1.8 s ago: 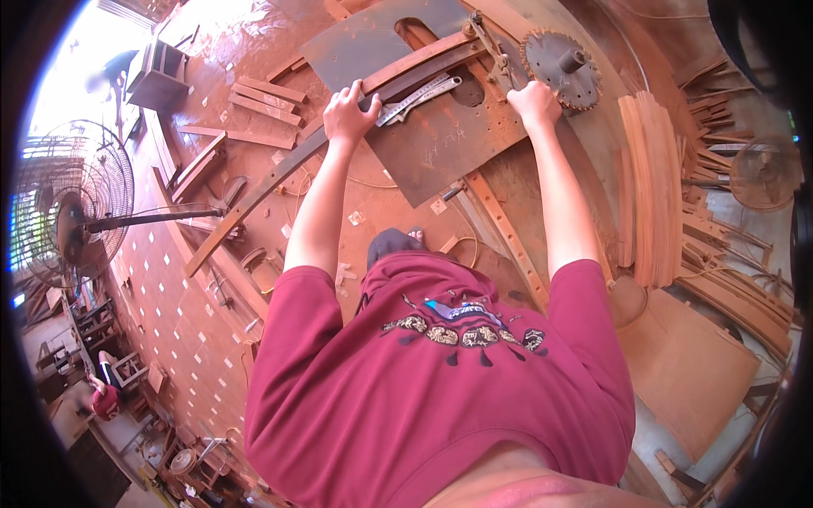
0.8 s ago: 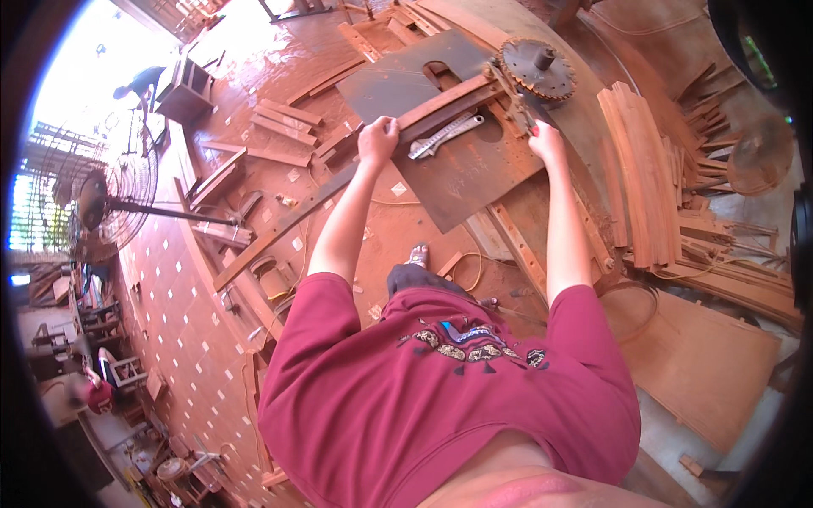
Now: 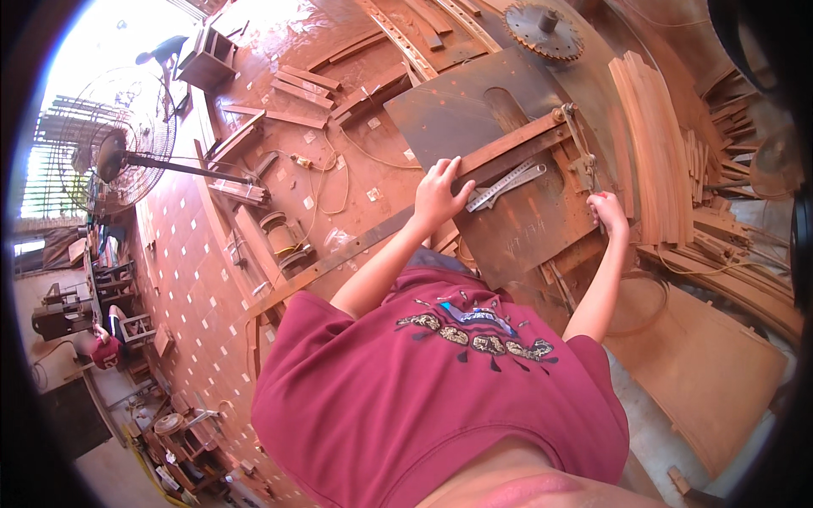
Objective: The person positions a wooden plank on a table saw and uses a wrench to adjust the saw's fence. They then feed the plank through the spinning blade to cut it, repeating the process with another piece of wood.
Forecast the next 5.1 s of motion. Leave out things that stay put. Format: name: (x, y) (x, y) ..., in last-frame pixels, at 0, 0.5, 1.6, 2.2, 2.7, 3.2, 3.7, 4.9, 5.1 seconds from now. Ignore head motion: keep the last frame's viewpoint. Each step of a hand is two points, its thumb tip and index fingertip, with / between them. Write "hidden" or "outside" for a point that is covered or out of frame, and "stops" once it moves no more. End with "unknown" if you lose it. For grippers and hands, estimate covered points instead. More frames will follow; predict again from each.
curved wooden plank: (503, 145) (507, 144) (431, 46) (413, 29) (418, 30) (452, 67) (494, 123) (421, 36) (414, 30)
metal sliding saw table with long fence: (495, 169) (501, 168) (434, 75) (416, 58) (424, 59) (455, 93) (492, 149) (426, 58) (419, 52)
red-handled toggle clamp: (586, 165) (589, 171) (518, 56) (489, 30) (490, 33) (529, 79) (570, 150) (496, 42) (483, 33)
left hand: (472, 181)/(459, 159) (480, 185)/(461, 159) (411, 74)/(394, 61) (392, 53)/(378, 44) (396, 58)/(380, 46) (427, 101)/(408, 83) (465, 169)/(444, 141) (396, 70)/(382, 53) (389, 62)/(376, 46)
right hand: (589, 199)/(594, 204) (590, 200)/(594, 208) (520, 80)/(526, 89) (496, 55)/(502, 64) (501, 61)/(506, 70) (538, 112)/(542, 120) (579, 179)/(580, 188) (505, 67)/(513, 80) (495, 56)/(503, 68)

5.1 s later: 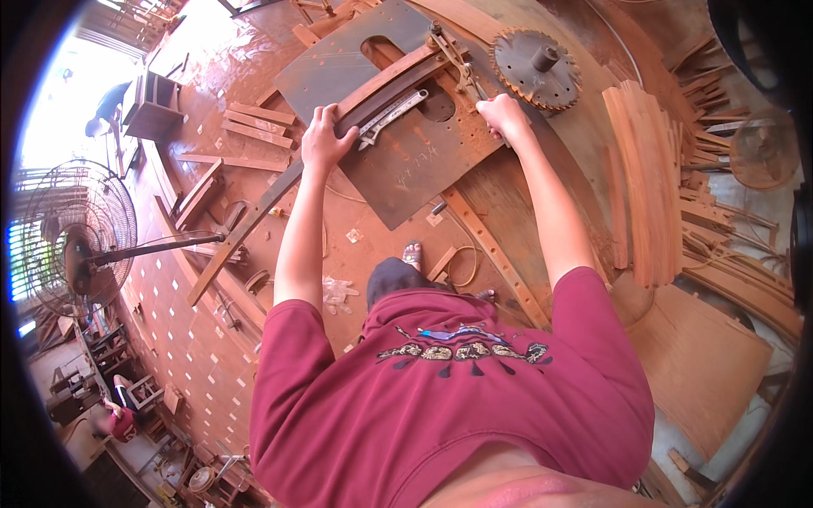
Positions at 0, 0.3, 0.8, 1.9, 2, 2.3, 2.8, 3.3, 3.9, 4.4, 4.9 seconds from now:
curved wooden plank: (380, 80) (378, 77) (395, 92) (505, 227) (504, 225) (503, 218) (451, 155) (385, 79) (380, 76) (395, 91) (458, 162)
metal sliding saw table with long fence: (391, 112) (390, 110) (406, 126) (496, 241) (496, 240) (494, 232) (451, 180) (393, 111) (392, 108) (407, 124) (460, 188)
red-handled toggle clamp: (466, 76) (465, 73) (485, 89) (577, 230) (577, 229) (576, 224) (538, 162) (473, 77) (468, 70) (486, 86) (541, 162)
left hand: (356, 128)/(336, 108) (355, 124)/(335, 104) (371, 140)/(348, 117) (472, 279)/(451, 253) (473, 279)/(451, 253) (477, 274)/(449, 245) (429, 209)/(398, 180) (366, 126)/(338, 104) (362, 119)/(336, 101) (375, 135)/(347, 115) (424, 206)/(403, 186)
right hand: (482, 106)/(492, 121) (478, 105)/(486, 117) (495, 122)/(500, 132) (582, 257)/(584, 260) (582, 257)/(584, 261) (583, 247)/(585, 257) (547, 189)/(552, 204) (484, 107)/(494, 122) (478, 100)/(489, 112) (498, 122)/(505, 133) (553, 195)/(555, 207)

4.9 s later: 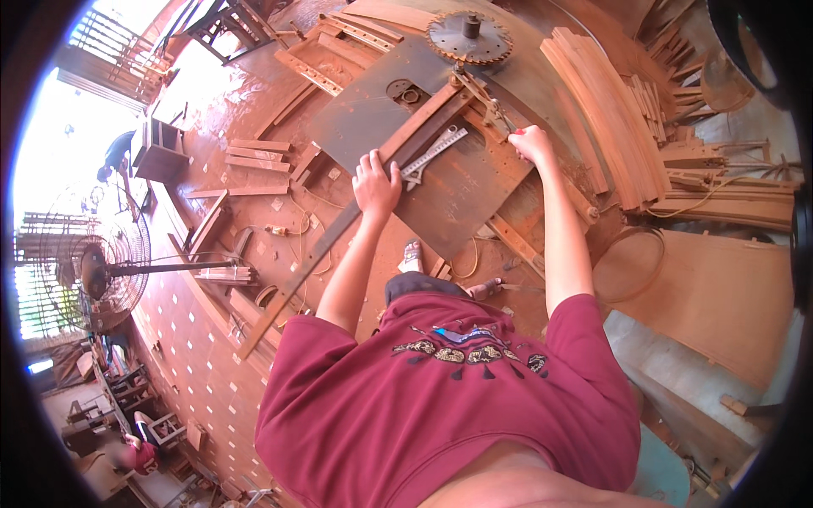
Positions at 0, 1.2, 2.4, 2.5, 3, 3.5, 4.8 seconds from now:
curved wooden plank: (415, 122) (467, 156) (347, 77) (347, 75) (346, 72) (373, 88) (472, 163)
metal sliding saw table with long fence: (423, 145) (463, 178) (358, 99) (356, 97) (357, 96) (385, 114) (472, 183)
red-handled toggle clamp: (493, 112) (548, 159) (419, 57) (417, 56) (415, 52) (449, 72) (555, 163)
left hand: (394, 164)/(373, 152) (447, 213)/(421, 191) (332, 115)/(314, 104) (330, 113)/(312, 102) (331, 108)/(313, 98) (356, 124)/(336, 116) (450, 212)/(426, 194)
right hand: (513, 138)/(519, 149) (559, 183)/(564, 191) (435, 80)/(443, 89) (432, 76)/(441, 87) (432, 74)/(440, 82) (467, 97)/(473, 106) (567, 185)/(573, 195)

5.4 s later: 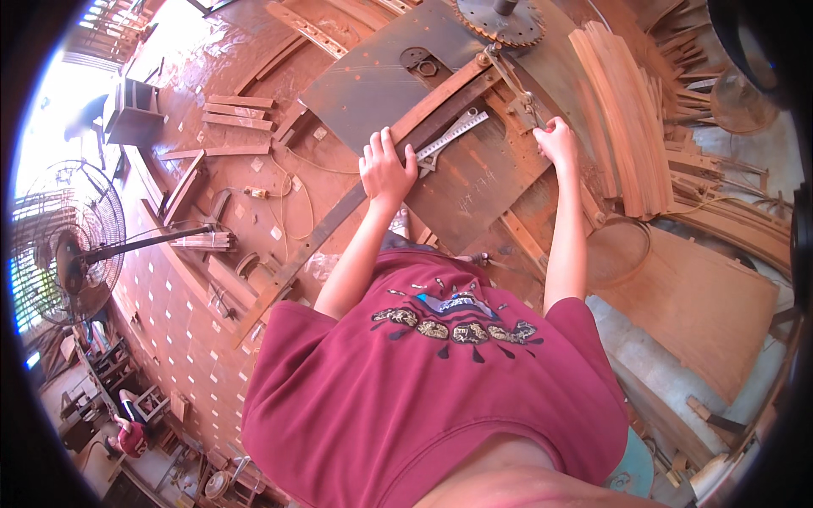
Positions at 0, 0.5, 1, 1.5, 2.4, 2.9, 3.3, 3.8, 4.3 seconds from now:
curved wooden plank: (436, 98) (359, 43) (348, 37) (366, 42) (465, 132) (473, 142) (464, 131) (280, 297) (296, 437)
metal sliding saw table with long fence: (440, 127) (369, 73) (359, 66) (376, 73) (478, 173) (485, 183) stops
red-handled toggle clamp: (526, 103) (444, 28) (429, 16) (448, 30) (562, 146) (568, 157) (584, 179) (595, 193) (595, 193)
left hand: (408, 148)/(384, 129) (337, 79)/(320, 71) (325, 70)/(308, 63) (343, 78)/(323, 72) (434, 172)/(413, 156) (439, 183)/(420, 168) (406, 156)/(395, 147) (240, 342)/(228, 332) (287, 471)/(287, 469)
right hand: (537, 130)/(546, 130) (465, 57)/(471, 63) (450, 45)/(457, 51) (466, 55)/(472, 60) (561, 161)/(560, 160) (567, 171)/(568, 170) (577, 170)/(589, 184) (585, 227)/(582, 237) (556, 318)/(557, 319)

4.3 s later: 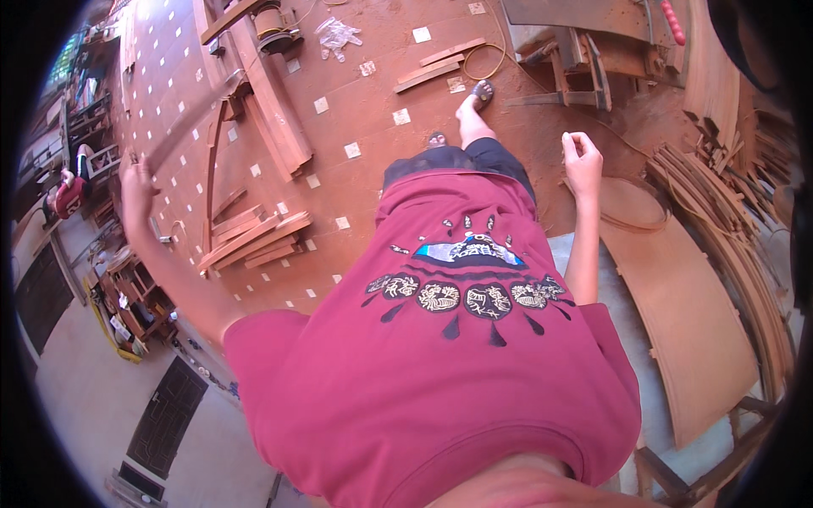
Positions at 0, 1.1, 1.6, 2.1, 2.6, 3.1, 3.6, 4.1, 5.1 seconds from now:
curved wooden plank: (678, 24) (678, 24) (678, 24) (678, 24) (674, 15) (692, 85) (755, 76) outside outside
left hand: (143, 159)/(149, 167) (406, 91)/(394, 89) (404, 149)/(395, 151) (504, 105)/(498, 105) (416, 182)/(421, 180) (369, 96)/(375, 98) outside outside outside
right hand: (564, 136)/(563, 143) (519, 258)/(514, 261) (533, 231)/(531, 231) (655, 138)/(651, 136) (648, 43)/(651, 42) (684, 113)/(673, 109) (695, 99)/(699, 87) outside (594, 67)/(597, 74)

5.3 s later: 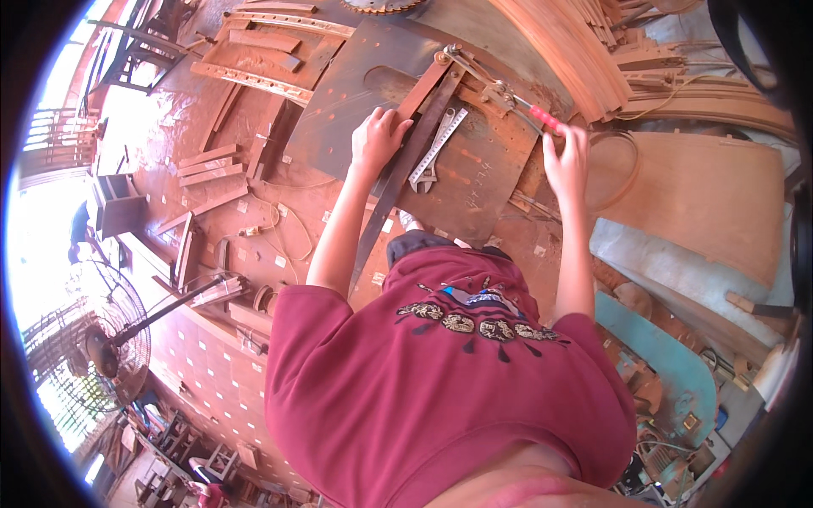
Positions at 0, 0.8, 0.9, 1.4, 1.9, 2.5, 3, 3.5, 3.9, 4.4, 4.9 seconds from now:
curved wooden plank: (414, 98) (408, 115) (407, 122) (410, 123) (409, 119) (370, 103) (343, 98) (319, 85) (291, 77) (266, 72) (310, 51)
metal sliding saw table with long fence: (422, 131) (422, 131) (422, 131) (422, 131) (417, 140) (387, 119) (363, 114) (341, 103) (318, 94) (290, 89) (323, 89)
red-handled toggle clamp: (503, 93) (498, 87) (497, 89) (500, 86) (495, 86) (449, 61) (414, 53) (389, 39) (360, 30) (330, 23) (360, 23)
black smartphone: hidden hidden hidden hidden hidden hidden hidden hidden hidden (413, 328) (352, 350)
left hand: (410, 123)/(396, 117) (433, 115)/(406, 105) (445, 109)/(409, 99) (449, 108)/(413, 99) (378, 192)/(349, 193) (371, 224)/(355, 223) (429, 293)/(423, 280) (442, 266)/(434, 255) (447, 263)/(446, 253) (402, 338)/(403, 319) (369, 382)/(346, 367)
right hand: (547, 136)/(560, 131) (525, 96)/(539, 122) (523, 94)/(533, 116) (517, 99)/(525, 114) (515, 119)/(520, 119) (479, 94)/(487, 97) (446, 82)/(449, 87) (420, 64)/(426, 71) (387, 52)/(396, 58) (355, 43)/(365, 49) (391, 50)/(398, 46)

